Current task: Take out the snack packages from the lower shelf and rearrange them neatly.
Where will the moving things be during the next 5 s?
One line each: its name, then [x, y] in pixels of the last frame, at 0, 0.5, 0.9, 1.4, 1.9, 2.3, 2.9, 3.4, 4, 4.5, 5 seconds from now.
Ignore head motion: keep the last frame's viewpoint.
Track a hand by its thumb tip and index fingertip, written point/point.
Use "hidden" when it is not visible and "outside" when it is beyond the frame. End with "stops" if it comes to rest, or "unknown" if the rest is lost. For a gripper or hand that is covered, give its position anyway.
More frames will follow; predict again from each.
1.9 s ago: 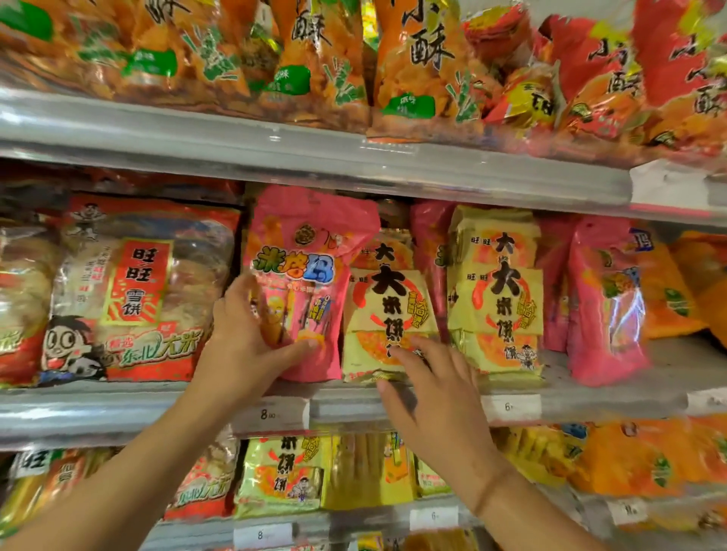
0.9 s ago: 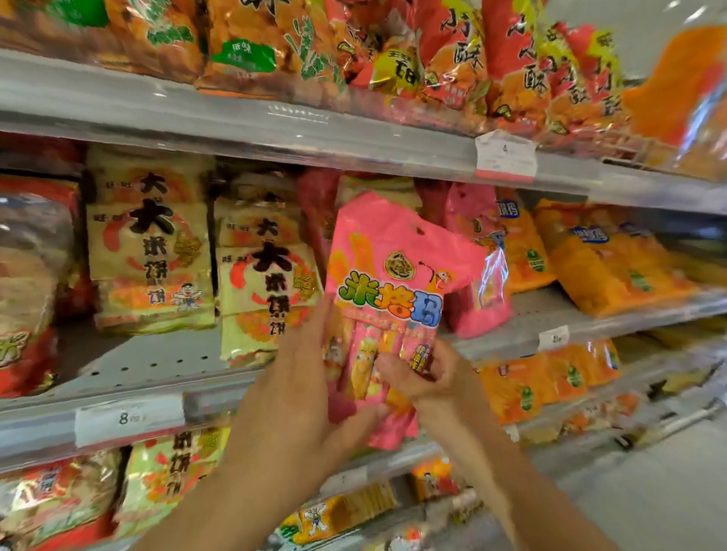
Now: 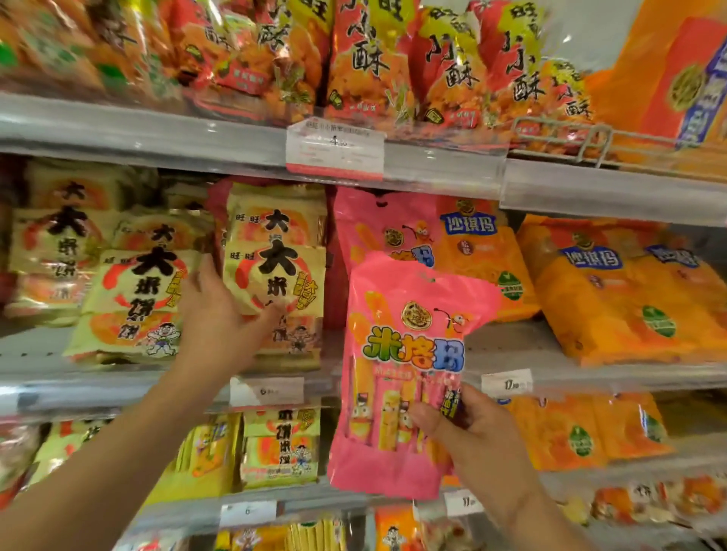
pink rice roll snack bag: [407, 375] [385, 371] [343, 320] [278, 272] [268, 313] stops
pale yellow rice cracker pack: [275, 273] [286, 269] [149, 278] [7, 296] [32, 296] outside [12, 257] [31, 264] [17, 338] stops
left hand: [287, 299]/[214, 265] [286, 297]/[244, 262] [125, 288]/[106, 247] outside outside outside outside outside outside [46, 488]/[53, 423] [147, 509]/[121, 472]
right hand: [413, 412]/[418, 401] [389, 409]/[394, 385] [345, 365]/[352, 334] [275, 296]/[294, 300] [244, 306]/[286, 269] outside/[90, 268] [50, 268]/[105, 257] [70, 292]/[101, 273] [93, 419]/[110, 374] [241, 445]/[245, 386] [291, 500]/[313, 456]

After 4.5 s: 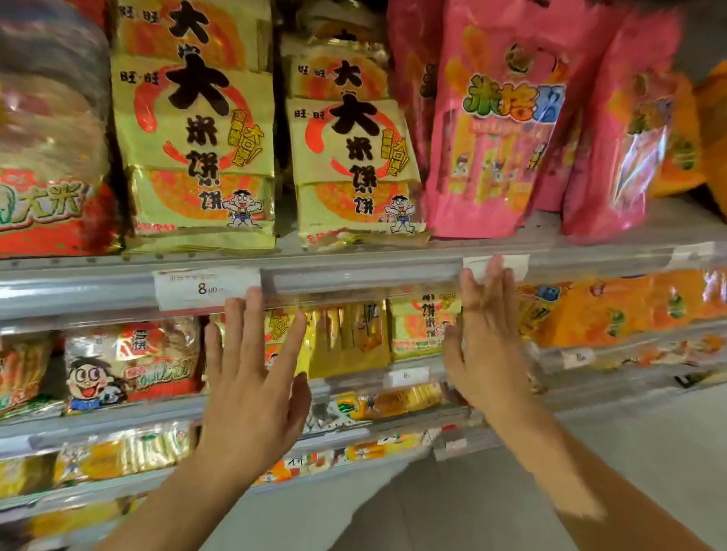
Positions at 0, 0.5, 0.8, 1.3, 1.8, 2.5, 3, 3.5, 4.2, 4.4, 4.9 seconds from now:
yellow rice roll snack bag: [346, 337] [346, 337] [346, 337] [348, 326] [331, 332] [233, 400] [231, 416] [228, 418] [363, 371] [414, 353] [433, 310]
pale yellow rice cracker pack: [423, 322] [423, 322] [423, 322] [425, 314] [427, 311] [423, 311] [345, 315] [337, 315] [335, 324] stops
left hand: [301, 367]/[292, 309] [342, 379]/[301, 351] [355, 359]/[307, 347] [362, 355]/[328, 350] [343, 358]/[301, 348] [254, 469]/[227, 446] [241, 493]/[217, 466] [236, 494]/[211, 468] [362, 435]/[328, 407] [415, 405]/[376, 381] [373, 397]/[360, 343]
right hand: [456, 322]/[474, 265] [458, 365]/[463, 330] [433, 326]/[451, 309] [426, 333]/[443, 324] [427, 334]/[451, 322] [430, 341]/[447, 323] [354, 341]/[368, 329] [340, 319]/[370, 302] [384, 413]/[387, 395] [432, 394]/[436, 365] [444, 323]/[455, 310]

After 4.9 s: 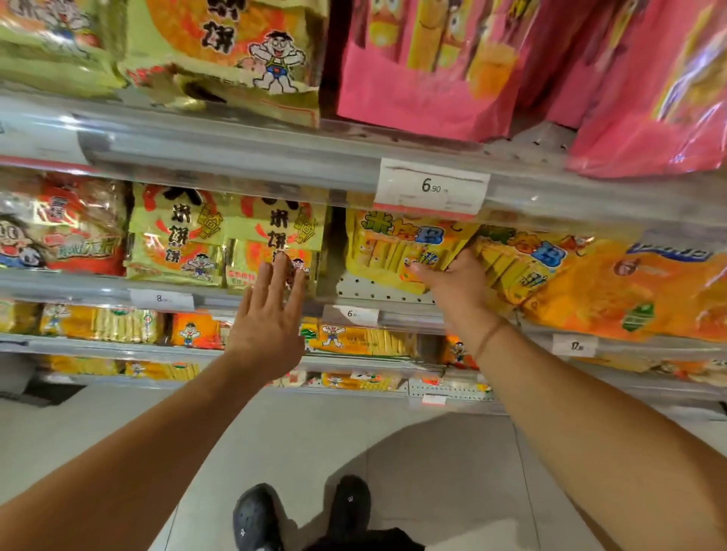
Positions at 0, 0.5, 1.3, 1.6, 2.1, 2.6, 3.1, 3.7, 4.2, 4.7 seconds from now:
left hand: [303, 325]/[292, 262] [291, 328]/[291, 267] [46, 403]/[17, 350] outside outside outside outside outside outside outside
right hand: [408, 265]/[431, 254] [403, 273]/[428, 256] [182, 318]/[158, 308] [53, 305]/[20, 281] [28, 303]/[8, 253] [5, 317]/[20, 256] outside outside outside outside

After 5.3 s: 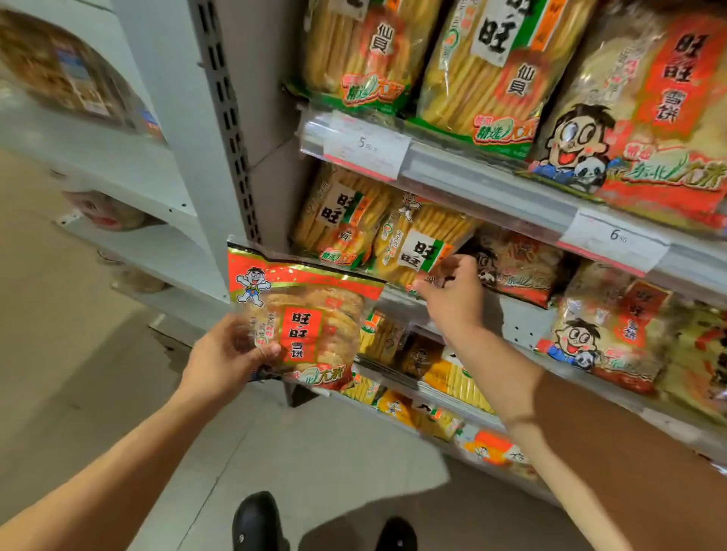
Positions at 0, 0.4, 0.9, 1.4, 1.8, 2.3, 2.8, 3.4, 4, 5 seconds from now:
small red and clear snow cracker bag: [301, 320] [292, 331] [309, 332] [421, 362] [512, 304] [509, 287] [502, 286] stops
small senbei rice cracker pack: [420, 244] [408, 244] [406, 241] [405, 243] [405, 243] [405, 243] [405, 243] [405, 243] hidden hidden
large red-orange snow cracker bag: [546, 416] [546, 416] [546, 416] [546, 416] [546, 416] [546, 416] [546, 416] [546, 416] [546, 416] [564, 400]
left hand: [278, 348]/[259, 326] [263, 351]/[248, 330] [281, 351]/[266, 329] [395, 371]/[382, 349] [496, 323]/[465, 279] [502, 291]/[472, 257] [492, 297]/[460, 270] [489, 397]/[525, 353] [519, 409]/[540, 355] [537, 427]/[525, 410]
right hand: [412, 281]/[441, 266] [401, 278]/[430, 266] [400, 291]/[428, 267] [448, 402]/[468, 391] [544, 340]/[564, 325] [548, 299]/[546, 302] [538, 332]/[559, 300] [557, 454]/[565, 400] [671, 491]/[674, 434] [588, 430]/[611, 430]

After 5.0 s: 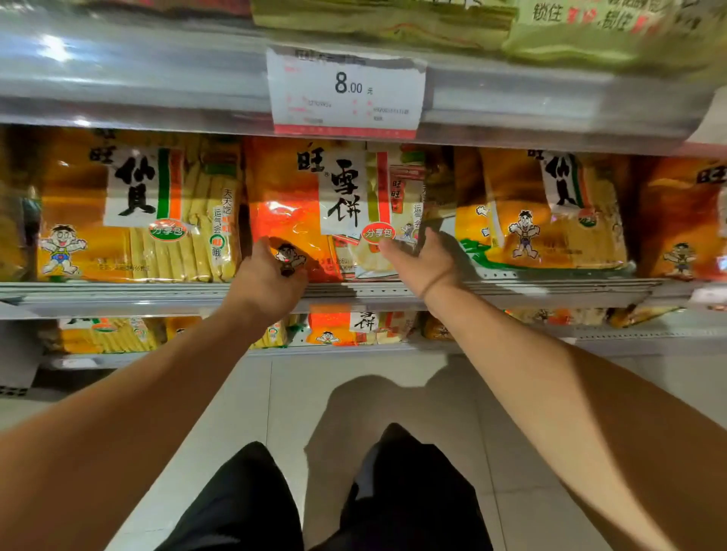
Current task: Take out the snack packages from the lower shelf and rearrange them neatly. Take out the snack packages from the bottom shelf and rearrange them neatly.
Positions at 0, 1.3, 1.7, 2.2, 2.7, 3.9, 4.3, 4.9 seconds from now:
large red-orange snow cracker bag: [338, 210] [484, 380] outside hidden outside outside outside outside
left hand: [302, 268]/[282, 251] [379, 471]/[335, 401] outside/[689, 489] outside outside outside unknown
right hand: [379, 238]/[427, 229] outside outside unknown

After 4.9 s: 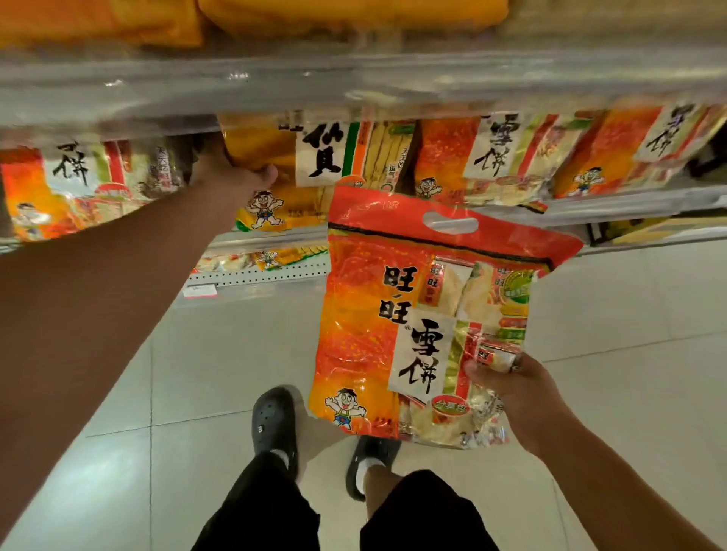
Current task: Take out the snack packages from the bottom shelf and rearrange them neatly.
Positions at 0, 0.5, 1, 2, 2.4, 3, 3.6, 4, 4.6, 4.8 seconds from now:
large red-orange snow cracker bag: [426, 318] [470, 370] [358, 341] [302, 151] [308, 148] [314, 136] [312, 145] [316, 163] stops
large orange senbei cracker bag: [318, 165] [298, 218] [182, 390] [258, 392] [262, 398] [283, 387] [276, 375] [232, 407] outside outside
left hand: [279, 172]/[244, 148] [271, 254]/[247, 237] [143, 465]/[123, 444] [236, 452]/[222, 435] [235, 449]/[226, 435] [252, 446]/[242, 425] [248, 434]/[238, 414] [181, 516]/[178, 470] outside outside
right hand: [465, 371]/[465, 348] [523, 426]/[515, 386] [429, 377]/[430, 347] [344, 151]/[366, 130] [350, 147]/[376, 133] [365, 148]/[389, 132] [361, 165]/[387, 155] [296, 360]/[313, 330] outside outside

